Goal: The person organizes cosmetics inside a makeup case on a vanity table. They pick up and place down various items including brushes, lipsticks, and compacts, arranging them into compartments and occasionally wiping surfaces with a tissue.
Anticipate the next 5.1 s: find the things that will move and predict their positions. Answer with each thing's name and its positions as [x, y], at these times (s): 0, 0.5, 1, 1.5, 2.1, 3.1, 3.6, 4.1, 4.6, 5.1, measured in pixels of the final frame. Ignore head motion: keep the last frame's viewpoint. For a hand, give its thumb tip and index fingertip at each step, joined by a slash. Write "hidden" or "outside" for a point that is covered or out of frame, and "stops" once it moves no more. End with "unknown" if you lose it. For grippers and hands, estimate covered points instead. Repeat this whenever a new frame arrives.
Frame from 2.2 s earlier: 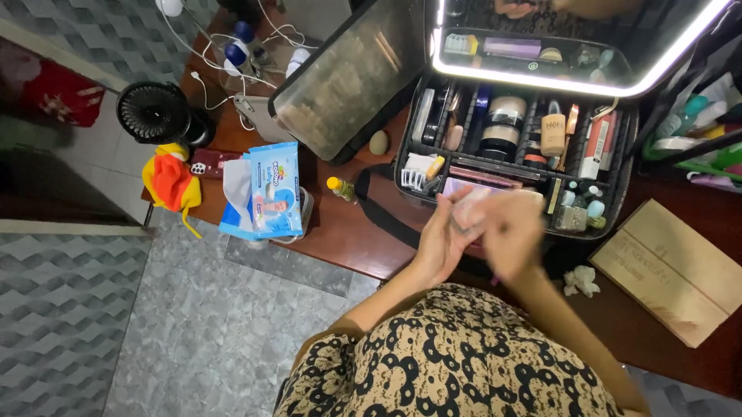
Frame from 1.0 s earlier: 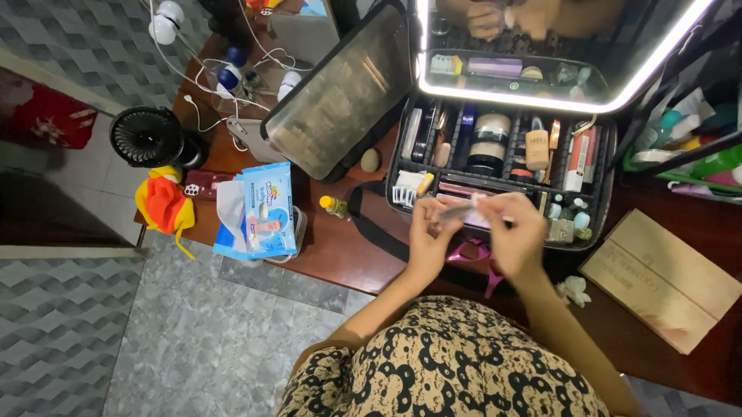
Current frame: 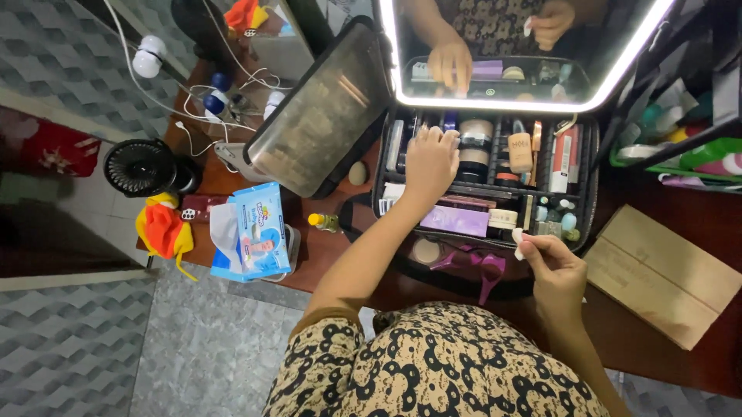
small white tissue: [519, 242] [525, 246] [512, 247] [466, 254] [449, 221] [445, 214] [458, 237] [503, 246] stops
small taupe compact: [425, 250] [425, 250] [425, 250] [416, 262] [431, 226] [434, 230] [449, 221] [448, 127] hidden hidden
left hand: [455, 154]/[454, 139] [453, 157]/[445, 141] [432, 261]/[411, 245] [418, 256]/[406, 260] [414, 213]/[438, 196] [424, 218]/[436, 211] [436, 208]/[458, 208] [455, 131]/[448, 132] [461, 142]/[457, 138] [444, 153]/[454, 145]
right hand: [519, 241]/[521, 238] [526, 242]/[527, 239] [516, 246]/[515, 243] [461, 255]/[461, 250] [453, 229]/[446, 236] [447, 221]/[445, 230] [458, 225]/[455, 234] [505, 244]/[504, 248] [512, 247]/[511, 249] [511, 246]/[511, 248]

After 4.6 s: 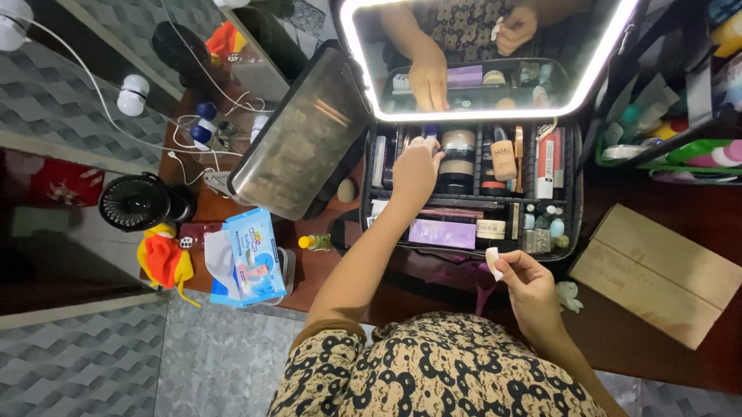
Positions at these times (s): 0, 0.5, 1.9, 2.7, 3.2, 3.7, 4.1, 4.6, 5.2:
small white tissue: [494, 262] [492, 262] [490, 262] [483, 262] [481, 260] [546, 240] [468, 261] hidden hidden
left hand: [442, 154]/[438, 150] [427, 165]/[437, 156] [440, 171]/[442, 156] [441, 177]/[434, 154] [431, 174]/[430, 169] [350, 277]/[363, 272] [348, 241]/[357, 232] [402, 144]/[404, 136] [411, 159]/[407, 132]
right hand: [496, 261]/[496, 262] [496, 260]/[495, 262] [493, 261]/[493, 263] [488, 260]/[488, 262] [484, 259]/[483, 260] [551, 246]/[555, 243] [471, 262]/[472, 260] [405, 170]/[415, 165] [379, 217]/[399, 190]

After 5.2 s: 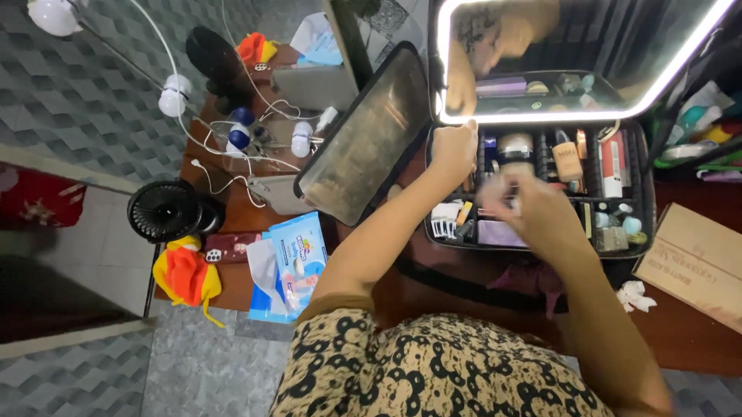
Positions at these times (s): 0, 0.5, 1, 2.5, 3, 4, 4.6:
clear square compact: [466, 131] [446, 279] stops
small taupe compact: [496, 193] [475, 285] stops
bunch of makeup pencils: hidden [467, 166] [467, 166] [447, 182] [428, 230] [423, 233] [424, 236]
left hand: [469, 166]/[468, 138] [452, 302]/[432, 266] [445, 287]/[427, 254] [470, 190]/[433, 146] [432, 223]/[437, 213] [427, 229]/[434, 219] [427, 232]/[436, 225]
right hand: [487, 216]/[507, 188] [480, 291]/[486, 276] [461, 150]/[465, 146] [445, 169]/[447, 160] [466, 157]/[473, 168] [456, 134]/[465, 144] [460, 151]/[459, 155]

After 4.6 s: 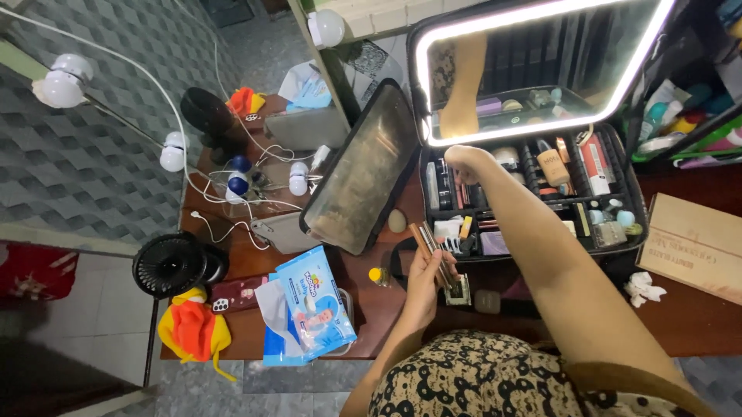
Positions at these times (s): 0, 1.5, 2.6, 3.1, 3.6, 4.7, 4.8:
bunch of makeup pencils: [432, 254] [442, 166] [428, 209] [431, 225] [436, 263] [415, 272] [410, 268]
left hand: [435, 249]/[442, 242] [451, 178]/[456, 169] [435, 204]/[435, 195] [447, 226]/[438, 211] [442, 270]/[451, 239] [429, 298]/[398, 260] [425, 294]/[394, 264]
right hand: [451, 171]/[451, 175] [440, 167]/[455, 160] [426, 157]/[431, 169] [455, 194]/[457, 181] [450, 171]/[456, 176] [508, 261]/[497, 245] [576, 234]/[564, 230]

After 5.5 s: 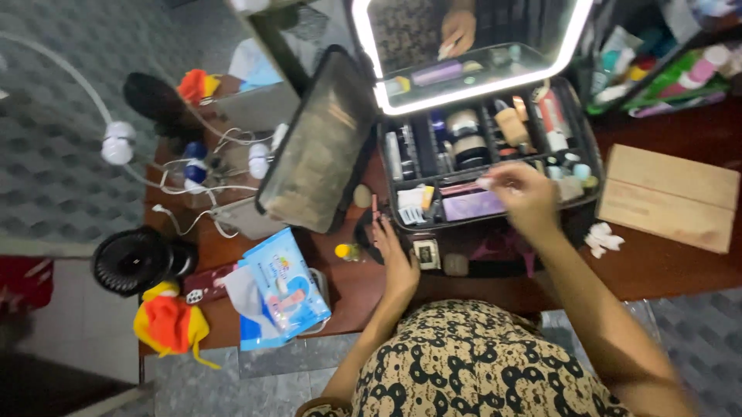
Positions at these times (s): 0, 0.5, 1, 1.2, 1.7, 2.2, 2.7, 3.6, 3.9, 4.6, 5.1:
small white tissue: [485, 183] hidden hidden hidden hidden hidden [420, 153] [404, 128] [415, 144] [431, 132] hidden
left hand: [411, 254]/[382, 217] [396, 243]/[387, 211] [421, 235]/[420, 209] [422, 236]/[422, 210] [422, 234]/[425, 210] [424, 234]/[425, 208] [414, 239]/[415, 213] [420, 232]/[420, 204] [419, 232]/[420, 204] [421, 232]/[423, 206] [393, 247]/[404, 230]
right hand: [487, 186]/[490, 175] [425, 134]/[426, 140] [428, 154]/[435, 154] [425, 151]/[431, 149] [435, 167]/[441, 169] [429, 151]/[436, 157] [421, 161]/[424, 160] [413, 129]/[408, 133] [433, 141]/[421, 148] [440, 128]/[432, 133] [427, 149]/[427, 149]

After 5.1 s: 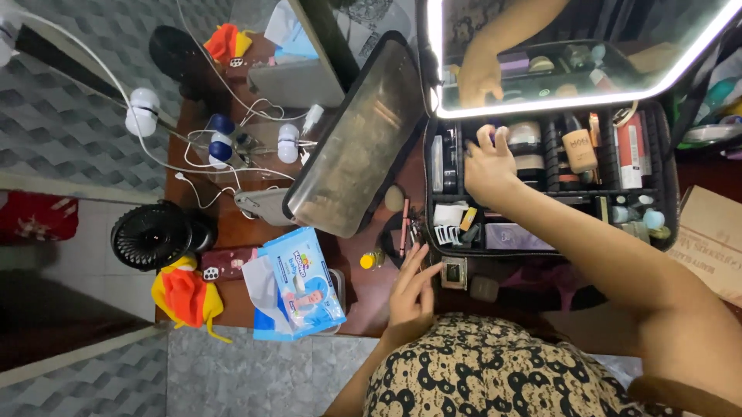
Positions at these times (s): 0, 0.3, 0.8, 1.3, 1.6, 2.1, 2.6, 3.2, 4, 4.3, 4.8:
left hand: [425, 278]/[442, 264] [394, 292]/[418, 284] [414, 290]/[436, 282] [448, 278]/[451, 242] [449, 278]/[450, 243] [454, 280]/[454, 243] [455, 276]/[456, 241] [459, 278]/[455, 240] [456, 279]/[454, 241] [456, 285]/[454, 244] [456, 287]/[456, 246]
right hand: [476, 164]/[475, 161] [480, 178]/[481, 173] [474, 177]/[481, 173] [474, 161]/[482, 157] [479, 187]/[485, 186] [479, 178]/[484, 178] [482, 175]/[489, 177] [481, 174]/[479, 178] [475, 172]/[475, 173] [468, 175]/[467, 169] [466, 178]/[478, 171]

